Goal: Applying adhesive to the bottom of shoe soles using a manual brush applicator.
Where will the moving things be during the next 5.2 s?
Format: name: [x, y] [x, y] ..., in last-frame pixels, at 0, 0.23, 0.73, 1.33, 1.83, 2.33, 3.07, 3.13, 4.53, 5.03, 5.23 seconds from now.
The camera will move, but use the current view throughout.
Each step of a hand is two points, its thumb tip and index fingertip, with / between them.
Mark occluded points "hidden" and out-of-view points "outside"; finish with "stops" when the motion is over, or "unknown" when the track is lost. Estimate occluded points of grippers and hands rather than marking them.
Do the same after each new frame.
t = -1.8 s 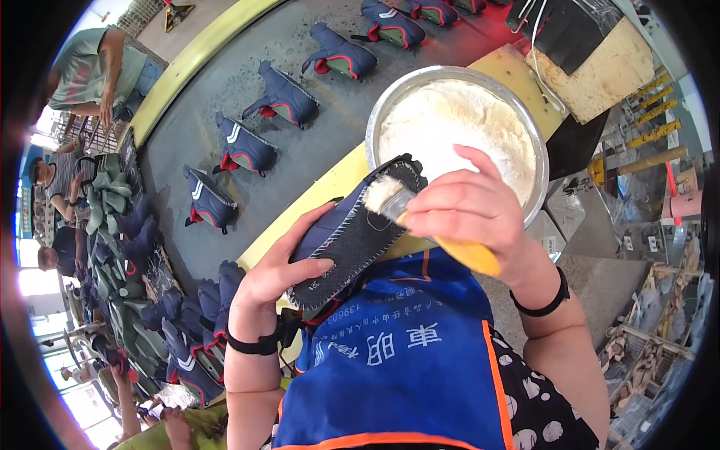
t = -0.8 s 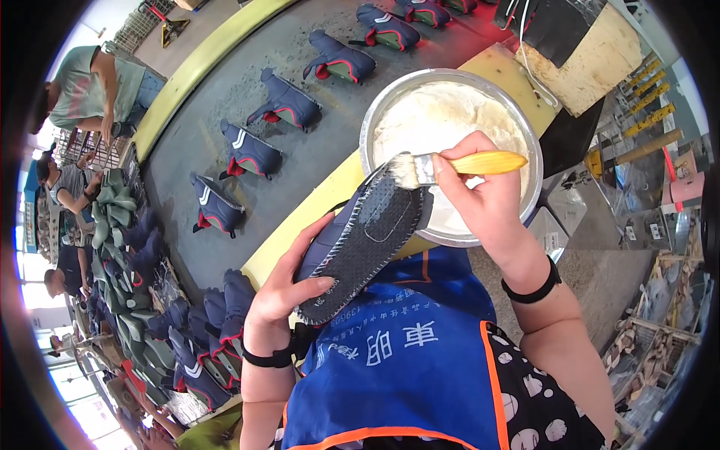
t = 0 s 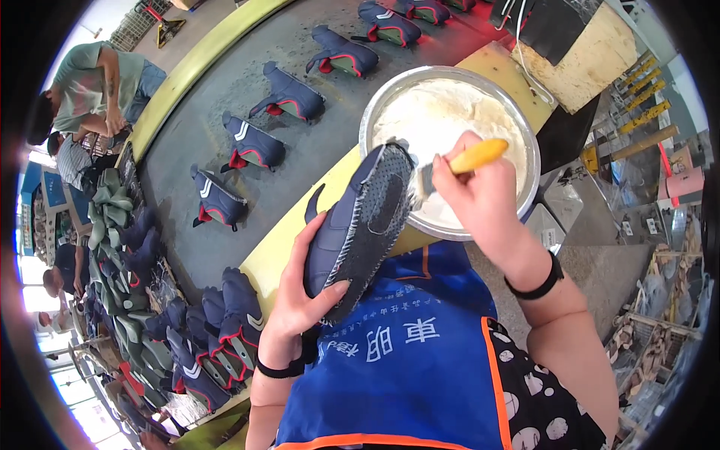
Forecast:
yellow-handled glue brush: [456, 166] [443, 162] [404, 178] [444, 186] [426, 247] [513, 133] [541, 143] [541, 141] [548, 140] [518, 140] [504, 149]
navy shoe with red trim: [360, 231] [366, 241] [347, 244] [352, 247] [342, 247] [266, 210] [189, 210] [190, 217] [192, 212] [216, 195] [216, 195]
navy shoe with red trim: [351, 264] [351, 264] [351, 264] [351, 264] [351, 264] [351, 264] [351, 264] [351, 264] [351, 264] [338, 247] [309, 230]
left hand: [343, 284]/[319, 214] [336, 286]/[333, 219] [308, 267]/[337, 222] [331, 293]/[323, 227] [331, 293]/[313, 229] [252, 240]/[270, 214] [217, 201]/[183, 205] [231, 185]/[195, 187] [228, 181]/[209, 195] [320, 264]/[286, 241] [317, 265]/[274, 228]
right hand: [433, 166]/[452, 176] [415, 157]/[433, 154] [388, 193]/[386, 182] [418, 180]/[435, 190] [405, 237]/[421, 248] [513, 124]/[513, 125] [536, 132]/[534, 138] [534, 131]/[533, 138] [551, 133]/[545, 121] [510, 137]/[510, 128] [487, 147]/[493, 139]

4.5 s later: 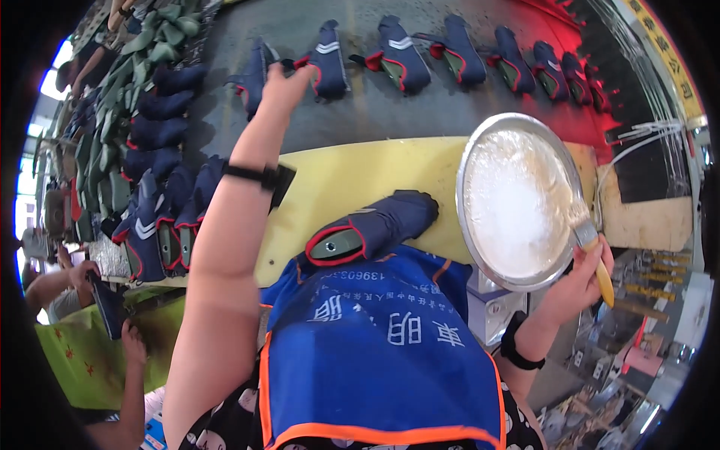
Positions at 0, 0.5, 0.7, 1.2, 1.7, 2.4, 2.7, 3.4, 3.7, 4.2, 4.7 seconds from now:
yellow-handled glue brush: [593, 254] [570, 236] [557, 234] [580, 244] [507, 274] [556, 247] [543, 241] [524, 258] [551, 245] [534, 245] [531, 245]
navy shoe with red trim: [258, 79] [292, 76] stops
navy shoe with red trim: [372, 228] [368, 207] [354, 173] [397, 203] [442, 238] [433, 247] [426, 240] [428, 222] [423, 244] [413, 257] [406, 237]
left hand: [311, 77]/[279, 75] [346, 211]/[328, 168] [339, 209]/[326, 149] [371, 239]/[378, 185] [421, 263]/[434, 210] [403, 269]/[424, 221] [392, 270]/[414, 211] [396, 264]/[409, 187] [386, 278]/[408, 207] [377, 275]/[408, 231] [366, 270]/[394, 209]
right hand: [599, 252]/[600, 240] [568, 229]/[571, 223] [547, 223]/[555, 221] [561, 227]/[568, 224] [505, 276]/[503, 266] [539, 231]/[548, 230] [531, 225]/[536, 236] [512, 242]/[515, 254] [537, 221]/[545, 229] [511, 243]/[522, 230] [517, 229]/[522, 240]

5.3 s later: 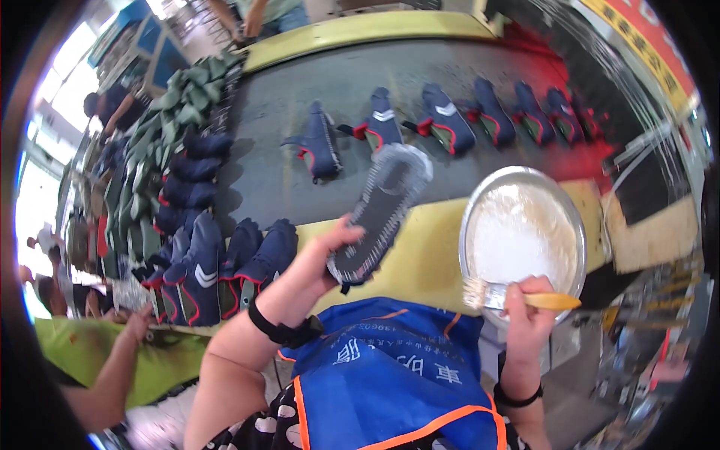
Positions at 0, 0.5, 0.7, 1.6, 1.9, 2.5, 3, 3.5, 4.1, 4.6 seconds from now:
yellow-handled glue brush: [520, 299] [554, 287] [554, 286] [540, 270] [553, 279] [557, 286] [568, 294] [537, 266] [508, 293] [507, 257]
navy shoe with red trim: [380, 216] [268, 146] [276, 145] [291, 142] stops
navy shoe with white chevrons: [200, 270] [200, 270] [200, 270] [196, 269] [199, 263] [232, 267] [396, 286] [421, 295] [418, 289] [412, 286]
left hand: [356, 230]/[377, 218] [277, 153]/[253, 145] [289, 165]/[266, 151] [214, 299]/[173, 261] [214, 294]/[177, 257] [250, 308]/[202, 270] [374, 309]/[385, 276] [398, 311]/[411, 280] [398, 299]/[410, 273] [389, 291]/[407, 273]
right hand: [509, 288]/[517, 294] [550, 278]/[554, 284] [554, 277]/[556, 283] [543, 263]/[543, 268] [557, 273]/[555, 271] [566, 285]/[561, 269] [566, 290]/[567, 282] [525, 267]/[534, 264] [506, 289]/[504, 281] [489, 262]/[493, 253]

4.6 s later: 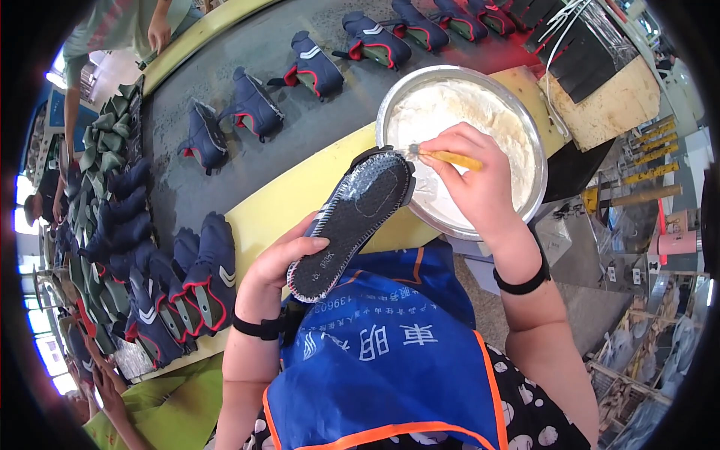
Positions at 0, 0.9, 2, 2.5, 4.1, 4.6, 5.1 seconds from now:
yellow-handled glue brush: [439, 155] [444, 162] [394, 137] [391, 127] [510, 162] [504, 160] [536, 165]
navy shoe with white chevrons: [350, 225] [356, 229] [347, 223] [340, 220] [345, 234] [199, 157] [186, 158]
left hand: [323, 239]/[343, 213] [332, 257]/[341, 218] [316, 241]/[337, 218] [304, 233]/[332, 222] [305, 280]/[319, 255] [202, 156]/[205, 165] [201, 156]/[183, 178]
right hand: [421, 168]/[421, 156] [420, 158]/[435, 169] [381, 143]/[392, 135] [379, 147]/[380, 133] [508, 151]/[506, 148] [506, 152]/[501, 149] [539, 155]/[532, 150]

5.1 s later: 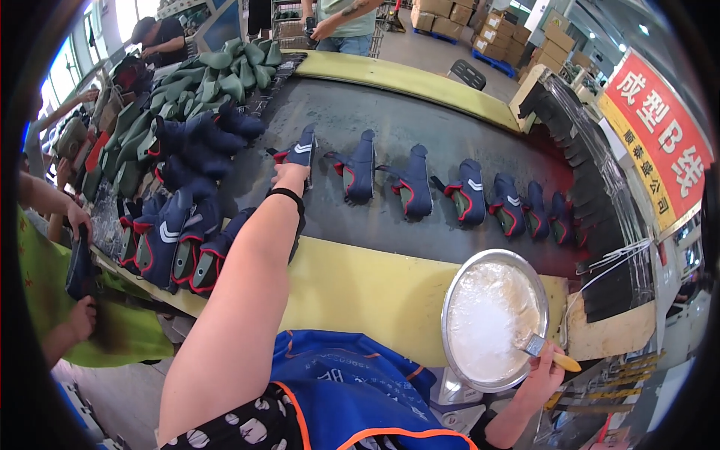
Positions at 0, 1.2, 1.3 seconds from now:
yellow-handled glue brush: [547, 352] [533, 329] [531, 328]
left hand: [310, 169]/[279, 167] [291, 290]/[269, 259] [299, 294]/[279, 264]
right hand: [553, 346]/[549, 342] [542, 327]/[535, 316] [540, 326]/[533, 316]

